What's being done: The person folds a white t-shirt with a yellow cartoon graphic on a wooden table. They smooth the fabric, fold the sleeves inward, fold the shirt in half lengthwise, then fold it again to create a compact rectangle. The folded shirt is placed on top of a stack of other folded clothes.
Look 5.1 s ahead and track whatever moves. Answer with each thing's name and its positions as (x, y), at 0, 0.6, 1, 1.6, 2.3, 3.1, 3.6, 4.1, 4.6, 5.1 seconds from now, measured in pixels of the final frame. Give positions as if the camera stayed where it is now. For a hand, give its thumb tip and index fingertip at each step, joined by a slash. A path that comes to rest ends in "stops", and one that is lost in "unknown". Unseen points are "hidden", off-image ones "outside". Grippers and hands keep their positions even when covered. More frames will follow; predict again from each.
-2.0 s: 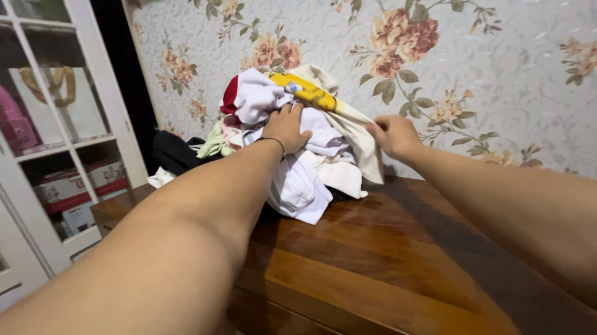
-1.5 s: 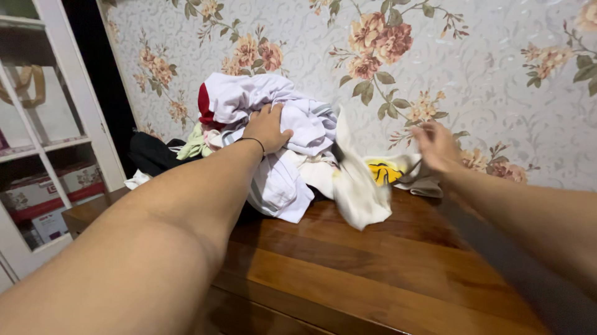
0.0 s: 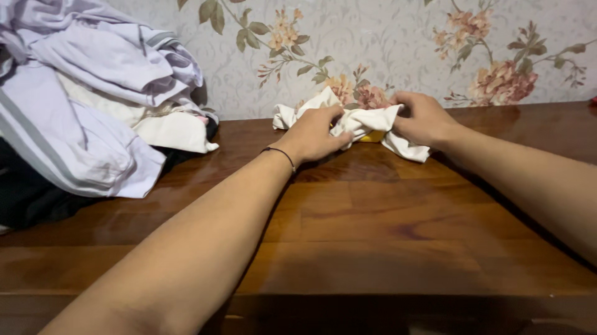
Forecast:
white t-shirt with yellow cartoon graphic: (362, 124) (353, 124) (354, 124) (352, 122) (352, 127) (351, 129) (349, 128) (346, 126) (346, 124) (357, 130)
left hand: (350, 136)/(345, 115) (340, 107)/(337, 101) (344, 100)/(331, 100) (316, 94)/(323, 90) (336, 82)/(332, 101) (334, 88)/(334, 91) (330, 89)/(328, 101) (326, 93)/(322, 103) (319, 85)/(315, 97) (320, 100)/(314, 98)
right hand: (389, 121)/(386, 114) (368, 131)/(363, 106) (371, 122)/(365, 109) (381, 112)/(387, 110) (381, 116)/(376, 109) (374, 116)/(370, 111) (371, 114)/(367, 109) (371, 114)/(367, 111) (372, 108)/(369, 104) (383, 99)/(382, 102)

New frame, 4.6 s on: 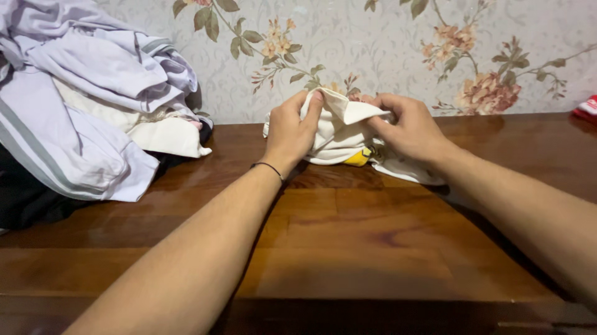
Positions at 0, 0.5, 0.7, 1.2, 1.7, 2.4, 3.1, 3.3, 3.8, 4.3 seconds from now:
white t-shirt with yellow cartoon graphic: (345, 133) (356, 140) (357, 137) (375, 137) (373, 136) (368, 138) (347, 151) (360, 141) (367, 136) (355, 156)
left hand: (319, 95)/(315, 106) (319, 109)/(314, 107) (319, 116)/(319, 108) (340, 139)/(329, 129) (327, 132)/(322, 129) (327, 125)/(321, 121) (347, 114)/(340, 107) (333, 119)/(329, 99) (266, 114)/(267, 107) (304, 102)/(302, 93)
right hand: (371, 119)/(368, 114) (382, 110)/(380, 112) (382, 104)/(379, 112) (409, 80)/(399, 90) (403, 87)/(396, 102) (400, 87)/(390, 99) (356, 124)/(357, 106) (385, 87)/(382, 94) (411, 74)/(393, 84) (359, 119)/(376, 72)

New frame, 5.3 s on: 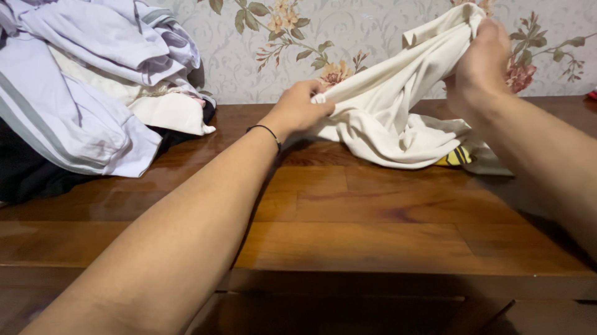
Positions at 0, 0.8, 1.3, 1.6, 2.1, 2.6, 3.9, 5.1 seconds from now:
white t-shirt with yellow cartoon graphic: (396, 107) (384, 149) (397, 140) (398, 139) (411, 164) (392, 126) (381, 135) (372, 124)
left hand: (333, 106)/(326, 99) (274, 72)/(270, 71) (275, 74)/(265, 72) (283, 70)/(268, 54) (368, 133)/(366, 135) (310, 116)/(299, 116) (343, 135)/(332, 135) (354, 129)/(339, 118)
right hand: (484, 19)/(461, 15) (370, 116)/(373, 133) (438, 47)/(421, 55) (436, 48)/(427, 58) (390, 120)/(390, 111) (456, 77)/(458, 73) (378, 132)/(385, 119) (376, 139)/(371, 130)

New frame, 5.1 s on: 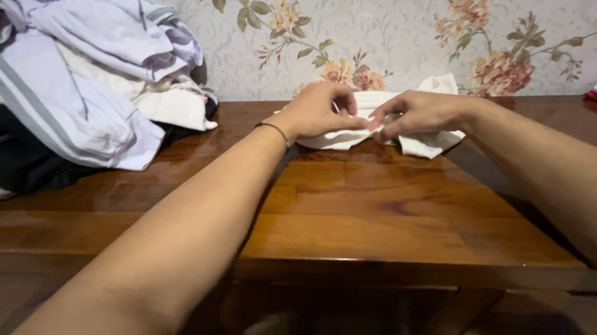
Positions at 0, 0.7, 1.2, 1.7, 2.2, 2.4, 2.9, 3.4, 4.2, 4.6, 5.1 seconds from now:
white t-shirt with yellow cartoon graphic: (378, 123) (389, 109) (363, 104) (363, 98) (354, 101) (354, 105) (346, 103) (371, 98) (353, 118) (389, 116) (394, 140)
left hand: (360, 128)/(345, 117) (352, 109)/(347, 105) (325, 63)/(317, 62) (304, 61)/(303, 58) (294, 59)/(293, 58) (285, 57)/(284, 52) (278, 54)/(276, 52) (283, 47)/(281, 58) (250, 43)/(267, 47) (293, 55)/(290, 70) (349, 77)/(364, 71)
right hand: (382, 138)/(376, 129) (396, 81)/(395, 91) (376, 130)/(372, 118) (393, 99)/(387, 96) (379, 118)/(386, 119) (372, 137)/(367, 115) (391, 112)/(382, 105) (435, 86)/(426, 106) (380, 113)/(385, 125) (449, 72)/(446, 74) (366, 88)/(372, 108)

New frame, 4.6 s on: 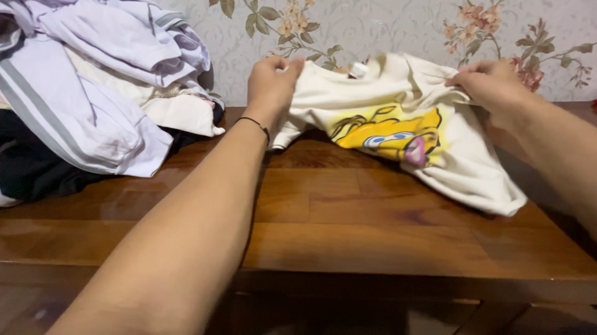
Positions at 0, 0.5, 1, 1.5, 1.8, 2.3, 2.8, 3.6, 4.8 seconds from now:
white t-shirt with yellow cartoon graphic: (392, 121) (397, 145) (401, 149) (409, 138) (413, 130) (414, 119) (407, 132) (424, 114) (382, 123)
left hand: (297, 62)/(294, 77) (352, 83)/(367, 77) (365, 94)/(369, 87) (368, 80)/(353, 79) (364, 92)/(354, 86) (363, 69)/(347, 77) (371, 87)/(358, 85) (360, 113)/(352, 97) (319, 64)/(317, 87)
right hand: (451, 78)/(447, 80) (370, 93)/(375, 113) (378, 120)/(374, 110) (398, 77)/(383, 84) (412, 59)/(399, 64) (439, 35)/(422, 55) (410, 74)/(400, 78) (487, 32)/(474, 29) (445, 60)/(425, 73)

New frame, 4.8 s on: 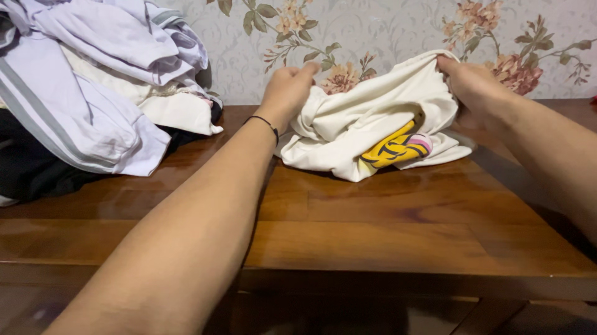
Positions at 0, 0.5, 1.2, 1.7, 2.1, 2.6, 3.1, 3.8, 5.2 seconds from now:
white t-shirt with yellow cartoon graphic: (378, 121) (364, 121) (372, 102) (364, 128) (367, 113) (360, 124) (358, 123) (352, 132) (364, 100)
left hand: (315, 62)/(313, 85) (282, 54)/(280, 48) (295, 64)/(290, 59) (307, 80)/(298, 87) (278, 60)/(274, 64) (276, 57)/(272, 62) (274, 56)/(270, 62) (266, 57)/(262, 64) (246, 86)/(251, 77)
right hand: (440, 58)/(421, 71) (411, 72)/(401, 91) (454, 51)/(439, 57) (428, 77)/(411, 98) (442, 71)/(426, 87) (433, 93)/(425, 99) (432, 93)/(427, 101) (400, 122)/(393, 120) (443, 53)/(430, 55)

